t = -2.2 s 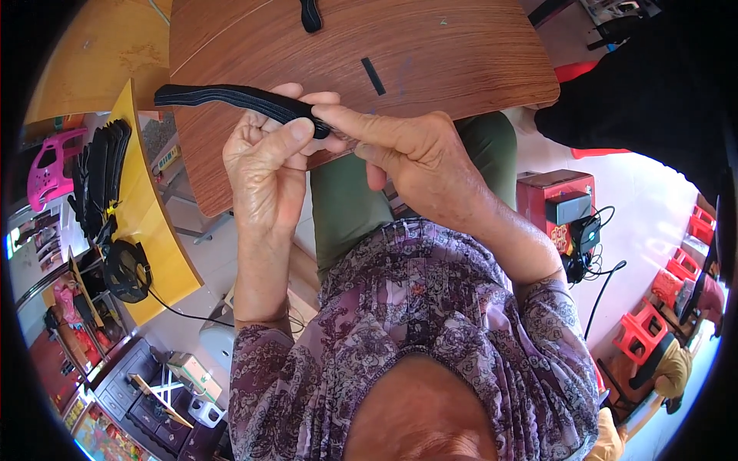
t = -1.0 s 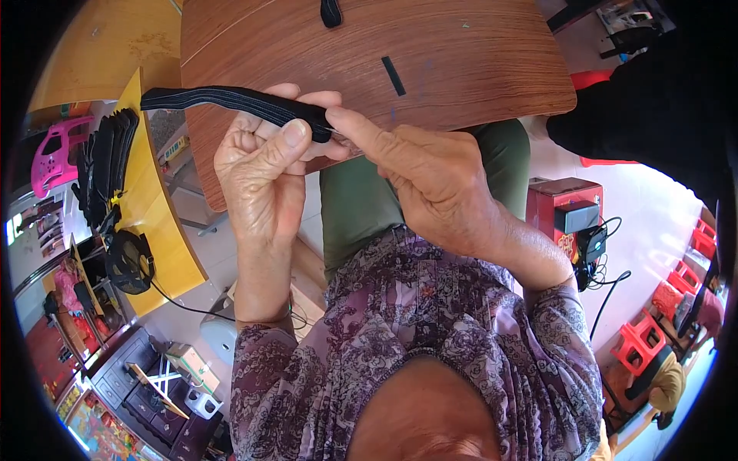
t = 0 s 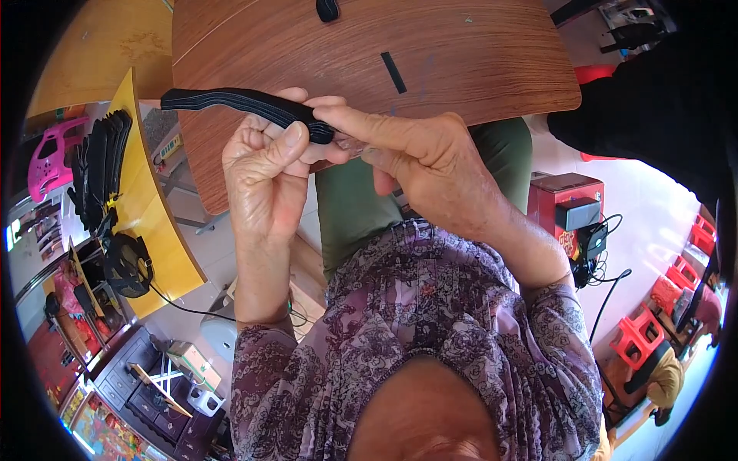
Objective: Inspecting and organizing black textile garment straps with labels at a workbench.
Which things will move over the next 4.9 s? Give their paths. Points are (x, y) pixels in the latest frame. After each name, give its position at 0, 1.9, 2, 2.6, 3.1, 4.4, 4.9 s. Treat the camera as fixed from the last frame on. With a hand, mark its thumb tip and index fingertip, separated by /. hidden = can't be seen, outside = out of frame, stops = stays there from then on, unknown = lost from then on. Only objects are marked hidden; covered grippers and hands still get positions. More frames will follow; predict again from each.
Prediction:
bundle of narrow black straps: (249, 100) (238, 89) (235, 89) (233, 91) (228, 95) (205, 110) (207, 119)
screwdriver with clear handle: (353, 142) hidden hidden (335, 135) (334, 138) (313, 151) (317, 152)
left hand: (296, 125)/(299, 90) (297, 104)/(288, 76) (298, 106)/(288, 76) (281, 120)/(279, 84) (266, 122)/(275, 84) (276, 135)/(265, 102) (281, 126)/(263, 100)
right hand: (372, 148)/(332, 114) (374, 140)/(325, 97) (374, 140)/(327, 97) (356, 137)/(309, 101) (353, 151)/(311, 108) (349, 167)/(300, 119) (340, 154)/(297, 112)

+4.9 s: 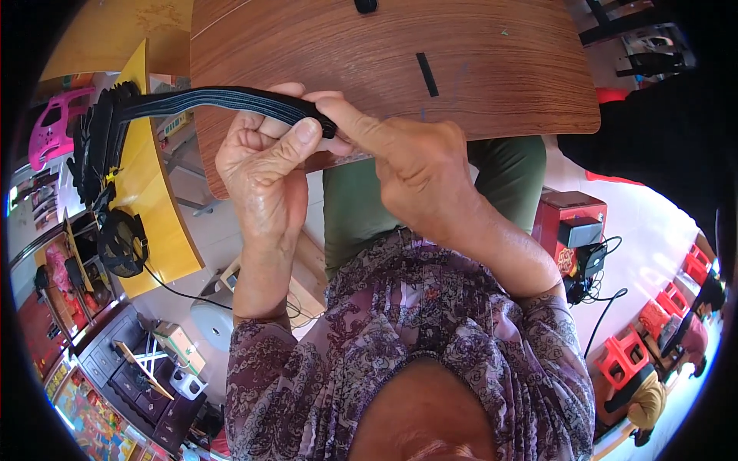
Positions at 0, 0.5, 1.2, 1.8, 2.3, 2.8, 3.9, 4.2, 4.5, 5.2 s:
bundle of narrow black straps: (231, 97) (247, 97) (247, 99) (253, 94) (254, 91) (230, 106) (216, 112) (206, 132) (211, 116) (206, 121)
screwdriver with clear handle: (348, 147) (350, 148) (338, 143) (349, 145) (347, 145) (345, 153) (327, 144) (329, 147) (330, 150) (316, 144)
left hand: (312, 115)/(293, 84) (303, 129)/(301, 93) (287, 121)/(291, 96) (293, 117)/(300, 88) (308, 125)/(303, 87) (304, 140)/(277, 81) (305, 145)/(268, 90) (304, 140)/(261, 102) (311, 138)/(273, 95) (288, 145)/(261, 99)
right hand: (370, 151)/(331, 102) (375, 139)/(318, 110) (380, 149)/(321, 105) (380, 143)/(321, 106) (371, 140)/(318, 101) (360, 155)/(312, 94) (351, 165)/(325, 99) (346, 168)/(311, 103) (365, 149)/(312, 109) (336, 179)/(301, 105)

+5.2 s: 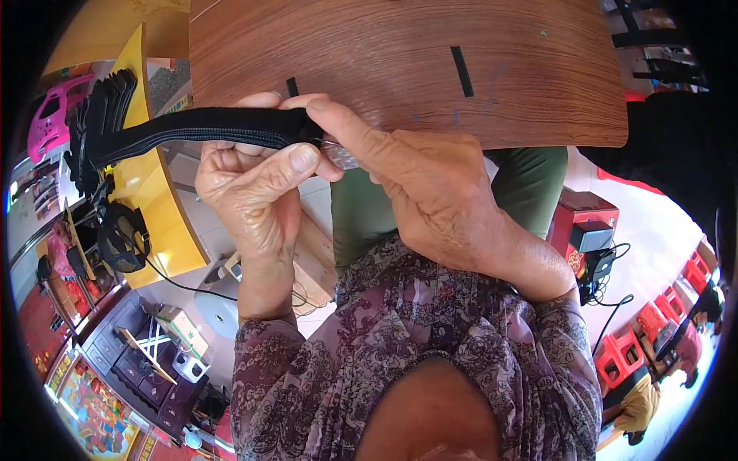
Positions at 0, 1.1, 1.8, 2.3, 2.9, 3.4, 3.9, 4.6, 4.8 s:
bundle of narrow black straps: (208, 123) (238, 118) (213, 120) (221, 114) (222, 111) (219, 106) (241, 102) (203, 99) (206, 107)
left hand: (309, 152)/(275, 94) (307, 140)/(289, 98) (306, 137)/(279, 93) (312, 139)/(283, 90) (305, 135)/(284, 90) (317, 125)/(287, 87) (296, 136)/(288, 93) (310, 124)/(282, 85) (311, 115)/(278, 83)
right hand: (363, 190)/(327, 107) (381, 147)/(330, 107) (380, 165)/(319, 107) (381, 154)/(323, 100) (378, 163)/(315, 101) (356, 148)/(315, 104) (351, 157)/(315, 112) (367, 153)/(301, 102) (342, 142)/(312, 91)

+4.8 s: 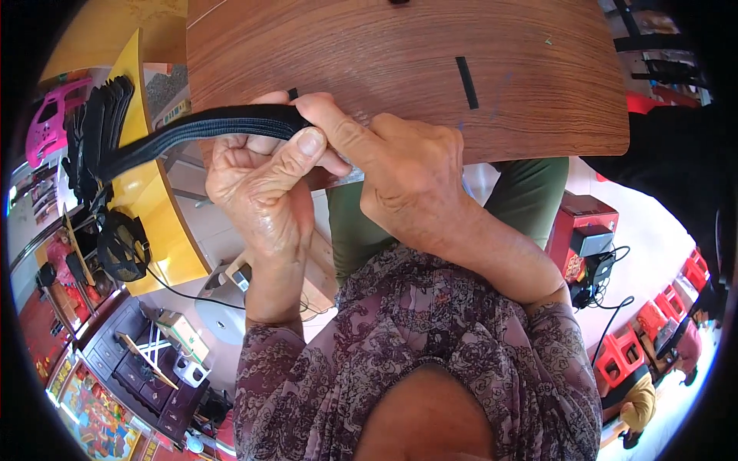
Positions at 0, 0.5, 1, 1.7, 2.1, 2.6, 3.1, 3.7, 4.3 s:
bundle of narrow black straps: (208, 122) (224, 118) (250, 108) (262, 115) (239, 119) (208, 145) (234, 116) (217, 139) (185, 157)
screwdriver with clear handle: (353, 173) (357, 162) (351, 167) (349, 163) (338, 163) (346, 167) (353, 170) (358, 171) (377, 145)
left hand: (316, 131)/(281, 96) (315, 135)/(285, 95) (283, 125)/(297, 92) (281, 140)/(299, 105) (287, 145)/(288, 104) (302, 140)/(274, 107) (314, 146)/(299, 105) (305, 164)/(272, 103) (317, 149)/(259, 108)
right hand: (347, 156)/(316, 105) (349, 150)/(321, 104) (369, 147)/(319, 113) (361, 148)/(310, 118) (375, 167)/(319, 119) (344, 171)/(321, 112) (346, 162)/(335, 116) (374, 176)/(326, 105) (366, 183)/(332, 105)

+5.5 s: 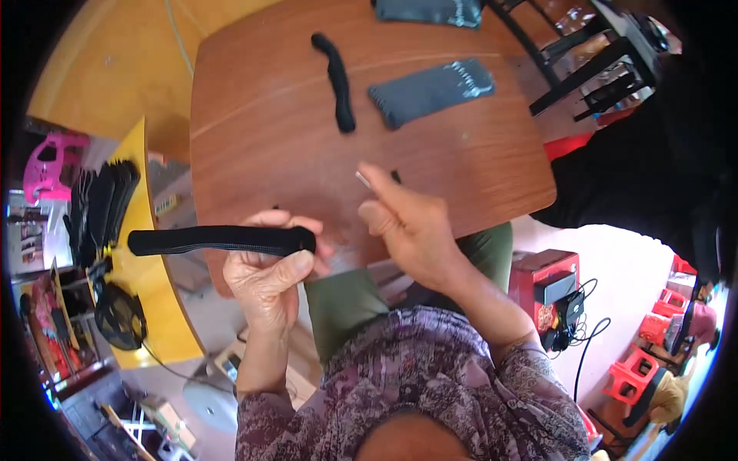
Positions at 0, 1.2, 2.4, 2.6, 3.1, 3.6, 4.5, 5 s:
bundle of narrow black straps: (221, 237) (274, 169) (259, 97) (269, 82) stops
screwdriver with clear handle: (368, 184) (344, 219) (430, 135) (442, 139) stops
grey and black strap sheet: (431, 91) (431, 91) (431, 91) (431, 91) (431, 91) (425, 96) (419, 112) (419, 112)
grey and black strap sheet: (428, 9) (428, 9) (428, 9) (428, 9) (438, 6) outside (437, 20) (441, 29)
grey and black strap sheet: hidden hidden hidden hidden hidden hidden (411, 10) (400, 20)
left hand: (309, 257)/(281, 211) (340, 237)/(336, 199) (251, 110)/(228, 111) (248, 94)/(224, 101) (394, 8)/outside (388, 5)/outside (364, 44)/(379, 26) (369, 48)/(385, 38)
right hand: (367, 207)/(367, 168) (347, 225)/(355, 221) (434, 151)/(437, 135) (459, 125)/(461, 105) (465, 77)/(477, 59) (467, 78)/(477, 73) (487, 73)/(483, 57) (443, 24)/(439, 14)

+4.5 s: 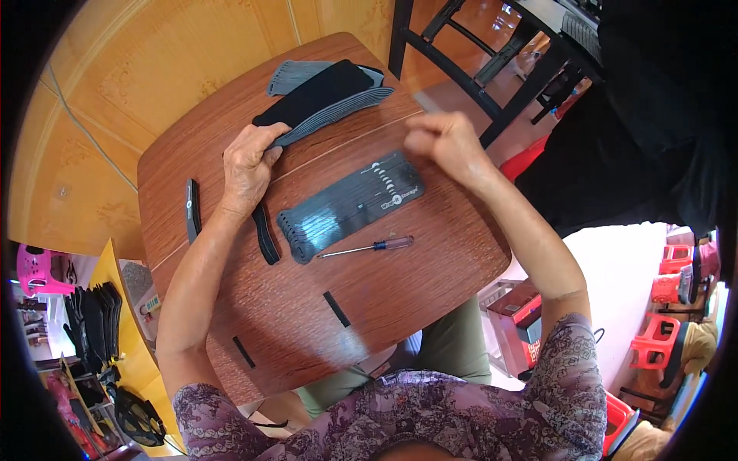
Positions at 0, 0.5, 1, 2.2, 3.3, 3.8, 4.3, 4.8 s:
grey and black strap sheet: (351, 204) (351, 204) (351, 204) (351, 204) (341, 188) (352, 125) (360, 147) (352, 127)
grey and black strap sheet: (332, 114) (339, 122) (350, 177) (371, 214) (346, 182) (356, 165) (363, 170) (357, 154)
grey and black strap sheet: (315, 95) (313, 102) (302, 103) (309, 99) stops
left hand: (276, 150)/(284, 129) (282, 155)/(293, 141) (258, 171)/(273, 155) (292, 207)/(300, 193) (290, 196)/(293, 180) (294, 162)/(290, 155) (318, 190)/(304, 156) (310, 164)/(299, 138)
right hand: (412, 142)/(405, 122) (360, 90)/(355, 79) (348, 85)/(345, 76) (425, 140)/(419, 119) (411, 170)/(411, 155) (413, 138)/(421, 122) (411, 168)/(408, 133) (403, 154)/(403, 125)

